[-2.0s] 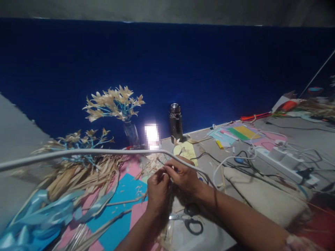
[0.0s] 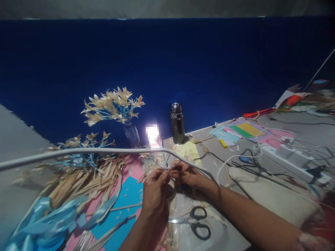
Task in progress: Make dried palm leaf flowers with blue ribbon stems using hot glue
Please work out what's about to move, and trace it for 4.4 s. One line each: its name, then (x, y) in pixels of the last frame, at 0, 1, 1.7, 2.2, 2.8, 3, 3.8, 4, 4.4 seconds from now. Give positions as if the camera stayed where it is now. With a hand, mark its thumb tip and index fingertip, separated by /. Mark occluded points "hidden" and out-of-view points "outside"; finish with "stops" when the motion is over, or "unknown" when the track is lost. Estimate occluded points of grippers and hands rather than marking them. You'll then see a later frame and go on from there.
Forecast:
left hand: (169, 170)/(167, 174) (170, 172)/(165, 174) (164, 170)/(161, 172) (166, 170)/(162, 173) (166, 168)/(161, 170) (170, 170)/(165, 171) (166, 169)/(161, 169) (167, 169)/(163, 168) (170, 171)/(166, 170)
right hand: (167, 177)/(169, 172) (166, 171)/(170, 175) (166, 167)/(161, 166) (163, 172)/(164, 172) (165, 167)/(167, 168) unknown

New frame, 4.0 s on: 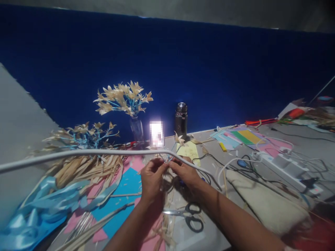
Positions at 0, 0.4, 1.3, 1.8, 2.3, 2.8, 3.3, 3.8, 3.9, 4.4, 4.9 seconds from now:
palm leaf flower sprig with blue ribbon stem: (169, 155) (168, 154) (171, 151) (163, 160) (163, 160) (162, 156) (163, 157) (163, 154) stops
right hand: (167, 163)/(168, 168) (169, 162)/(170, 166) (168, 159)/(171, 161) (166, 165)/(168, 166) (165, 163)/(168, 167) (164, 166)/(166, 168) (168, 162)/(170, 166) (166, 166)/(167, 164) (165, 166)/(168, 164) (166, 164)/(169, 163) (164, 165)/(168, 167)

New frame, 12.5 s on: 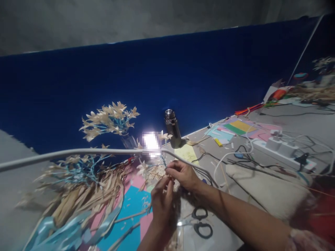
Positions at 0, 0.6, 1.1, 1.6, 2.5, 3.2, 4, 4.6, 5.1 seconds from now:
palm leaf flower sprig with blue ribbon stem: (161, 158) (166, 152) (165, 151) (160, 157) (170, 142) (148, 163) (145, 164) (143, 171) (151, 170)
right hand: (166, 171)/(167, 173) (167, 168)/(172, 170) (165, 170)/(166, 170) (165, 172)/(163, 175) (171, 162)/(169, 162) (162, 175)/(159, 175) (178, 170)/(178, 173) (168, 193)/(164, 196) (170, 193)/(168, 198)

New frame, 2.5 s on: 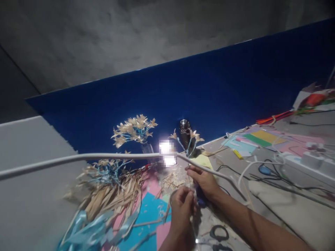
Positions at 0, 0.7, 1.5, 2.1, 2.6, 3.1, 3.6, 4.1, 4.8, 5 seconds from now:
palm leaf flower sprig with blue ribbon stem: (186, 151) (177, 167) (163, 173) (163, 176) (171, 176) (166, 177) (161, 178) (159, 184) (162, 175) (161, 176)
left hand: (195, 190)/(194, 197) (179, 180)/(175, 179) (172, 181)/(171, 183) (177, 187)/(175, 192) (183, 189)/(181, 192) unknown
right hand: (187, 171)/(185, 171) (179, 184)/(176, 183) (194, 180)/(195, 184) (184, 203)/(180, 206) (186, 204)/(184, 209) (186, 201)/(188, 208) (188, 199)/(185, 202) (187, 201)/(185, 201) (189, 203)/(186, 205) (188, 204)/(186, 207)

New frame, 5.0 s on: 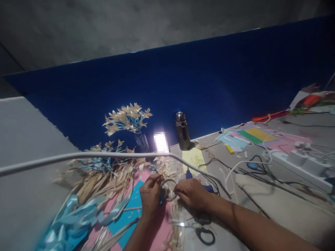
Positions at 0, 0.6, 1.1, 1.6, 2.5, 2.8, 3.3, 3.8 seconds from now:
palm leaf flower sprig with blue ribbon stem: (150, 166) (148, 163) (143, 162) (118, 157) (95, 155) (90, 155) (100, 156) (100, 156)
left hand: (162, 177)/(163, 178) (163, 178)/(163, 178) (160, 178)/(161, 178) (134, 167)/(134, 168) unknown
right hand: (177, 193)/(175, 195) (177, 196)/(175, 197) (179, 198)/(178, 201) (178, 197)/(178, 201) (180, 199)/(180, 203) stops

